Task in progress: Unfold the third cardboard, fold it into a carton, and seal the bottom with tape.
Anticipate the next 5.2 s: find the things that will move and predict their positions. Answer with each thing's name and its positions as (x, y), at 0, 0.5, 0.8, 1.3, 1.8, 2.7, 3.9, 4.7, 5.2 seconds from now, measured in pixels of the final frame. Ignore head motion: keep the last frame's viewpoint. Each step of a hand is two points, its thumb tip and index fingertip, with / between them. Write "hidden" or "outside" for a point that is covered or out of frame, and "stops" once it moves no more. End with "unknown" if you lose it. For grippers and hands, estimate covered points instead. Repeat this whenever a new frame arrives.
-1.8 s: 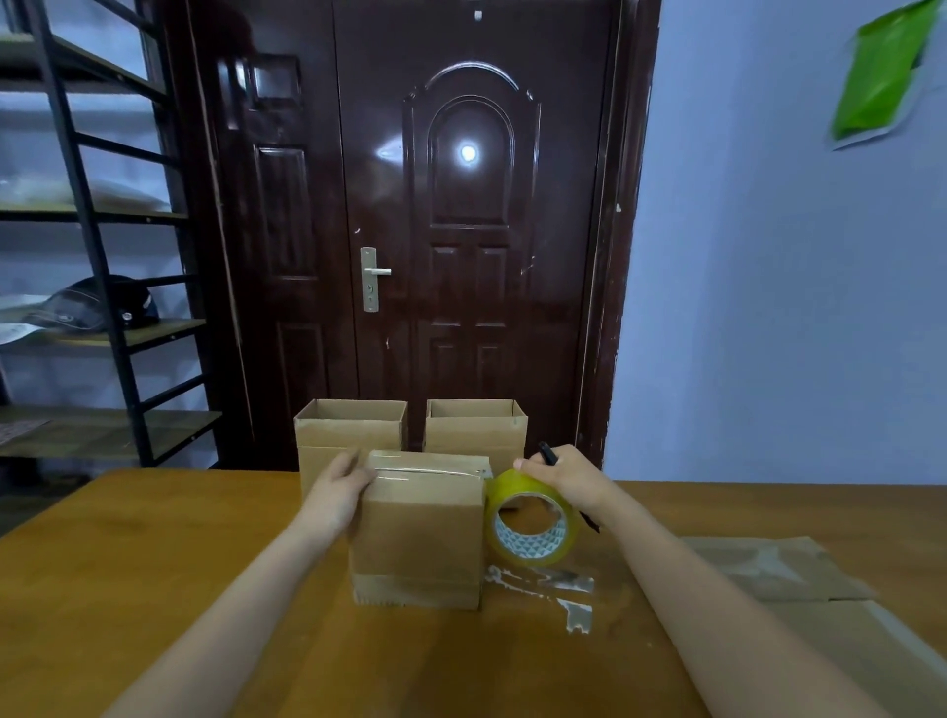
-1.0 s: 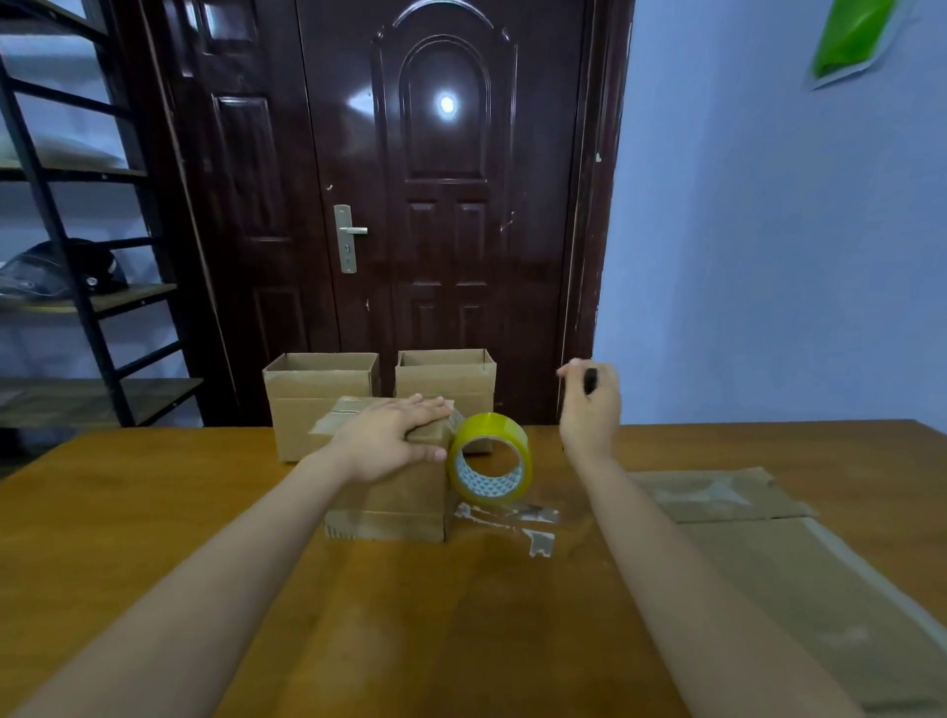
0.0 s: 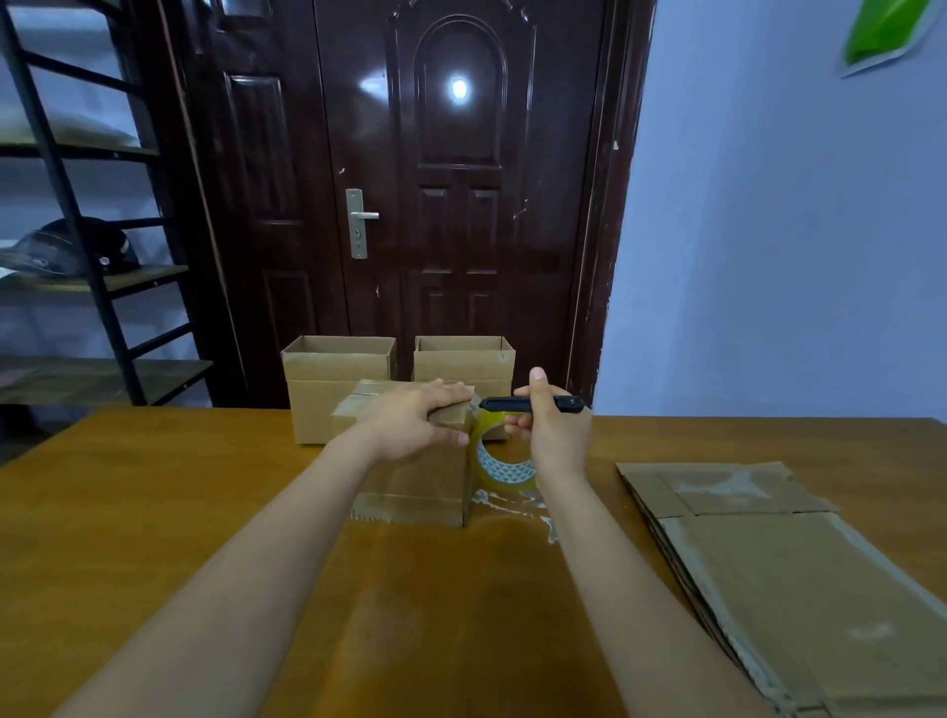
small brown cardboard carton: (410, 474) (409, 476) (406, 474) (405, 473) (402, 475) (402, 477) (405, 472) (362, 492) (362, 492)
yellow tape roll: (505, 449) (505, 449) (505, 449) (508, 451) (507, 452) (504, 449) (525, 426) (535, 420) (512, 432)
black pen-shaped cutter: (531, 404) (525, 402) (557, 412) (498, 392) (519, 410) (512, 410) (545, 361) (603, 448) (537, 502)
left hand: (469, 435)/(475, 381) (469, 435)/(475, 382) (468, 437)/(474, 382) (470, 438)/(472, 382) (469, 436)/(472, 381) (469, 434)/(471, 381) (505, 405)/(474, 365) (541, 447)/(525, 400) (532, 471)/(506, 394)
right hand: (537, 370)/(519, 388) (530, 368)/(514, 394) (570, 355)/(545, 394) (474, 409)/(498, 406) (475, 410)/(491, 408) (483, 401)/(487, 402) (535, 370)/(540, 380) (569, 405)/(575, 406) (523, 424)/(518, 439)

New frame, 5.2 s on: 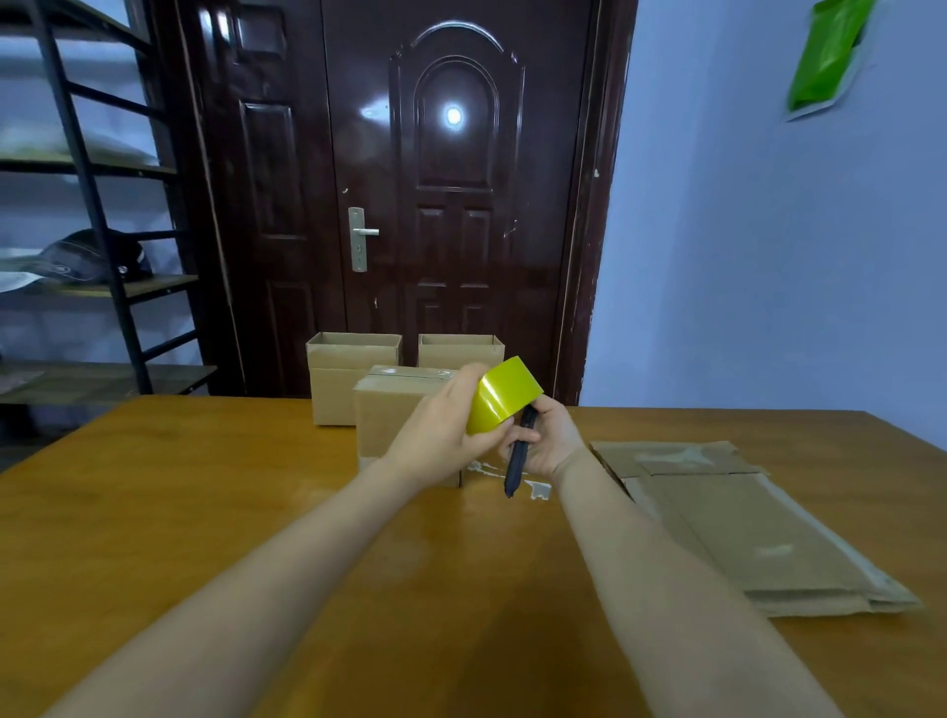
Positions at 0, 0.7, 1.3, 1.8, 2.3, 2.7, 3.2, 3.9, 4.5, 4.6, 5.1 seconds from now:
small brown cardboard carton: (389, 419) (389, 419) (389, 419) (410, 421) (413, 418) (411, 419) (425, 402) (443, 346) (340, 417) (330, 412) (310, 408)
yellow tape roll: (502, 397) (464, 430) (408, 526) (398, 536) stops
black pen-shaped cutter: (521, 450) (500, 474) (532, 462) (517, 426) (484, 417) (481, 432) (499, 425) (521, 421) (438, 466) (421, 453) (389, 452)
left hand: (516, 415)/(498, 360) (470, 448)/(450, 394) (425, 586)/(439, 509) (380, 371)/(372, 396) (378, 368)/(371, 373) (373, 377)/(373, 380) (377, 374)/(377, 368) (391, 403)/(379, 359) (295, 462)/(292, 450) (287, 460)/(282, 447) (282, 452)/(261, 434)
right hand: (510, 392)/(506, 401) (485, 445)/(498, 445) (516, 435)/(497, 430) (491, 392)/(490, 394) (466, 366)/(469, 388) (466, 383)/(461, 392) (482, 369)/(474, 377) (492, 391)/(493, 364) (412, 455)/(400, 427) (400, 459)/(389, 423) (383, 469)/(369, 427)

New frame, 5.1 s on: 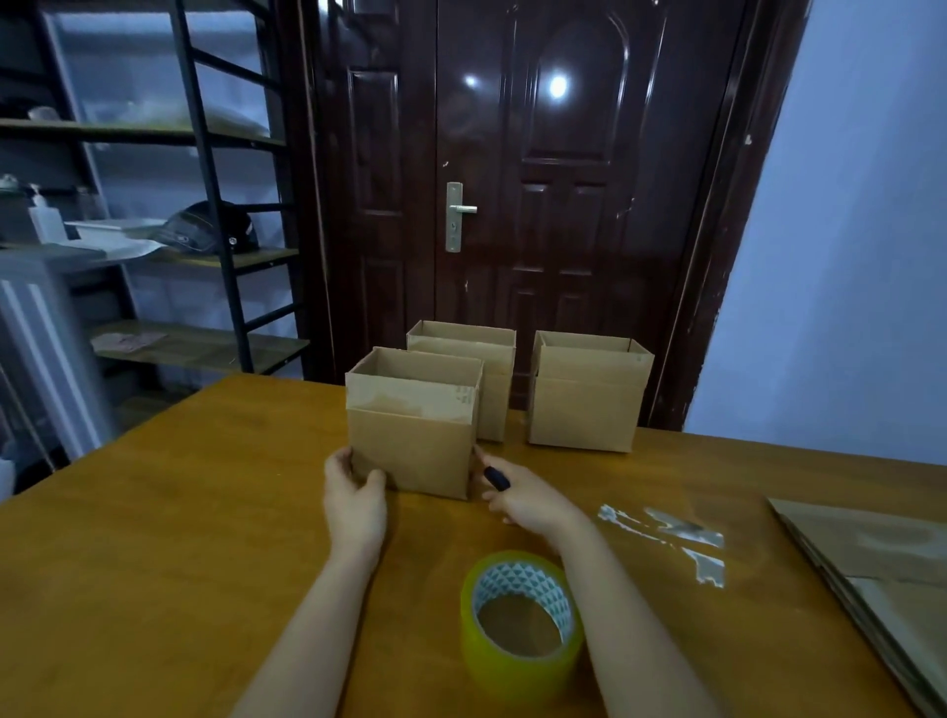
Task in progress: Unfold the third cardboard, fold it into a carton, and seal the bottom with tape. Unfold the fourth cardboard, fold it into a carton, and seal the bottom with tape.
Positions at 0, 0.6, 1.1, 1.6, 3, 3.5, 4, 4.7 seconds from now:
black pen-shaped cutter: (500, 481) (494, 486) (587, 469) (856, 511) outside outside outside (859, 420)
larger brown cardboard carton: (891, 600) (891, 600) (891, 600) (891, 600) (851, 480) (685, 370) (652, 376) (594, 410)
left hand: (374, 467)/(352, 440) (367, 462)/(331, 441) (540, 489)/(548, 463) (730, 518)/(717, 471) outside (795, 262)/(777, 229) (741, 321)/(777, 312) (498, 287)/(503, 296)
right hand: (493, 505)/(476, 445) (492, 505)/(469, 461) (593, 481)/(575, 477) (887, 530)/(849, 512) outside outside (849, 432)/(916, 378) (788, 397)/(798, 389)

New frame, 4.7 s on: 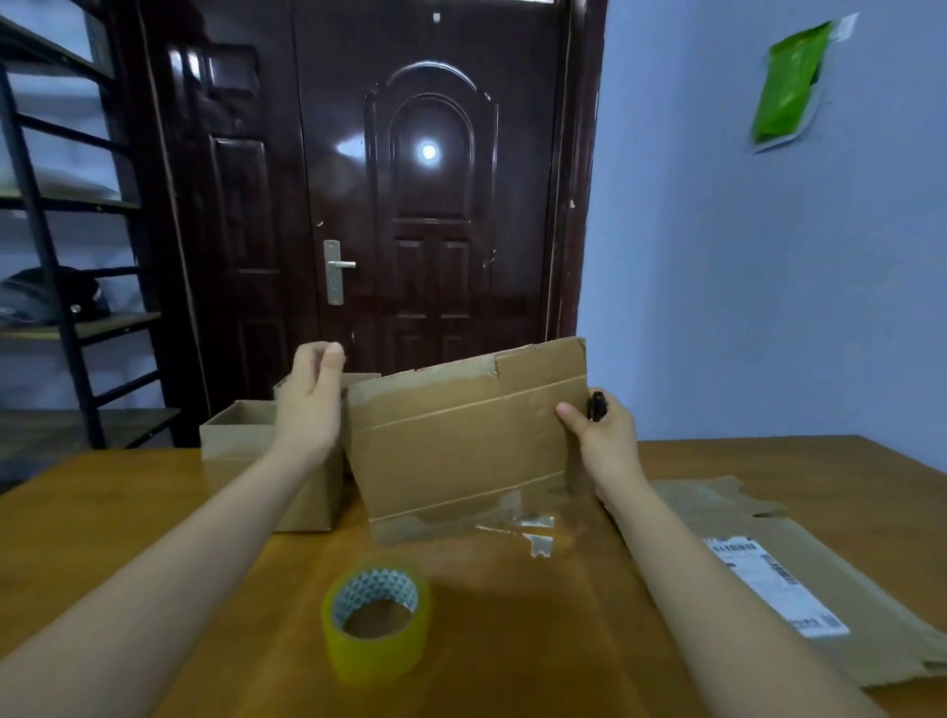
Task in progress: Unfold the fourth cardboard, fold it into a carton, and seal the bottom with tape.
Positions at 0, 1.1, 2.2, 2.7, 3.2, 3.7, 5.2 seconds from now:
black pen-shaped cutter: (598, 410) (535, 478) (538, 438) (533, 449) (543, 443) (544, 410) (542, 458)
larger brown cardboard carton: (466, 437) (448, 467) (447, 467) (449, 467) (451, 467) (453, 469) (452, 480)
left hand: (332, 341)/(341, 347) (362, 424)/(388, 427) (362, 385)/(415, 379) (391, 409)/(419, 397) (405, 418)/(409, 388) (404, 413)/(379, 374) (392, 421)/(390, 435)
right hand: (557, 400)/(562, 394) (520, 431)/(506, 426) (515, 385)/(504, 366) (513, 383)/(485, 407) (535, 379)/(506, 393) (498, 403)/(522, 378) (507, 412)/(490, 408)

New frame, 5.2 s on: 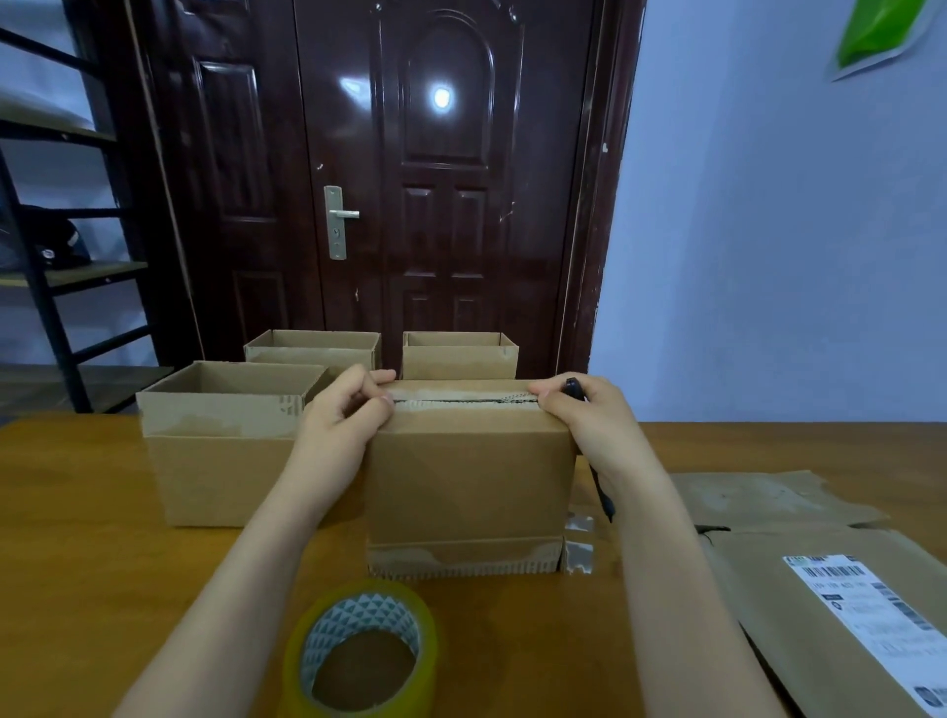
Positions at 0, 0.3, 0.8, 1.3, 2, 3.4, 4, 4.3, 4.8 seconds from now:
yellow tape roll: (361, 659) (361, 659) (361, 659) (369, 674) (373, 650) (443, 600) (436, 582) (439, 582) (451, 586)
black pen-shaped cutter: (590, 450) (588, 452) (563, 387) (604, 488) (520, 575) (565, 658) (545, 665) (552, 668) (575, 641)
larger brown cardboard carton: (469, 477) (468, 482) (472, 503) (492, 545) stops
left hand: (390, 395)/(387, 414) (384, 398)/(379, 417) (421, 393)/(391, 394) (504, 612)/(446, 584) (471, 648)/(452, 655) (415, 596)/(408, 553) (380, 537)/(380, 543) (393, 547)/(381, 553) (379, 595)/(372, 570)
right hand: (543, 387)/(522, 382) (543, 394)/(524, 385) (537, 374)/(529, 383) (582, 477)/(566, 476) (501, 576)/(491, 589) (475, 588)/(462, 596) (454, 585)/(459, 603) (465, 584)/(468, 601) (489, 565)/(483, 591)

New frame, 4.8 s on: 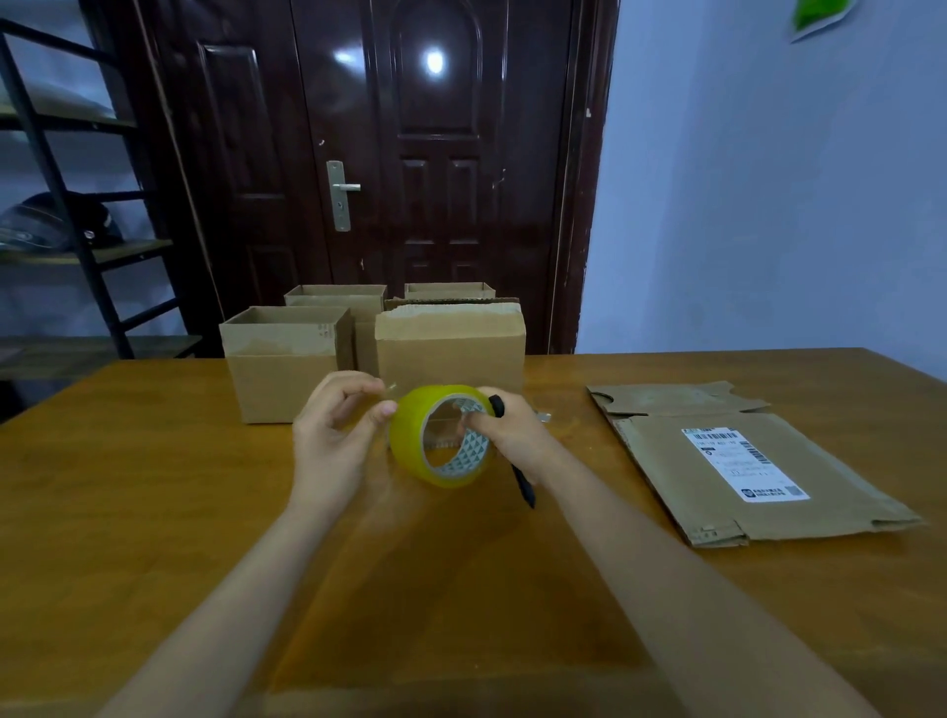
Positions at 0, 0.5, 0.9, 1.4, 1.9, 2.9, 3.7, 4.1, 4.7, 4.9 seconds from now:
yellow tape roll: (441, 435) (440, 425) (446, 417) (453, 408) (458, 398) (515, 349) (572, 271) (595, 270) (559, 239) (546, 227)
black pen-shaped cutter: (515, 453) (490, 400) (492, 398) (499, 390) (505, 378) (608, 338) (624, 274) (672, 243) (627, 226) (619, 215)
left hand: (394, 400)/(390, 385) (331, 394)/(332, 409) (379, 429)/(346, 413) (386, 420)/(383, 406) (372, 415)/(385, 399) (415, 355)/(401, 329) (410, 196)/(394, 161) (401, 239)/(389, 211) (388, 266)/(378, 252) (386, 260)/(345, 215)
right hand: (463, 415)/(458, 424) (464, 407)/(454, 381) (472, 403)/(464, 362) (478, 394)/(471, 351) (484, 385)/(474, 343) (545, 331)/(529, 282) (574, 248)/(572, 248) (595, 265)/(595, 251) (575, 231)/(572, 207) (572, 233)/(568, 201)

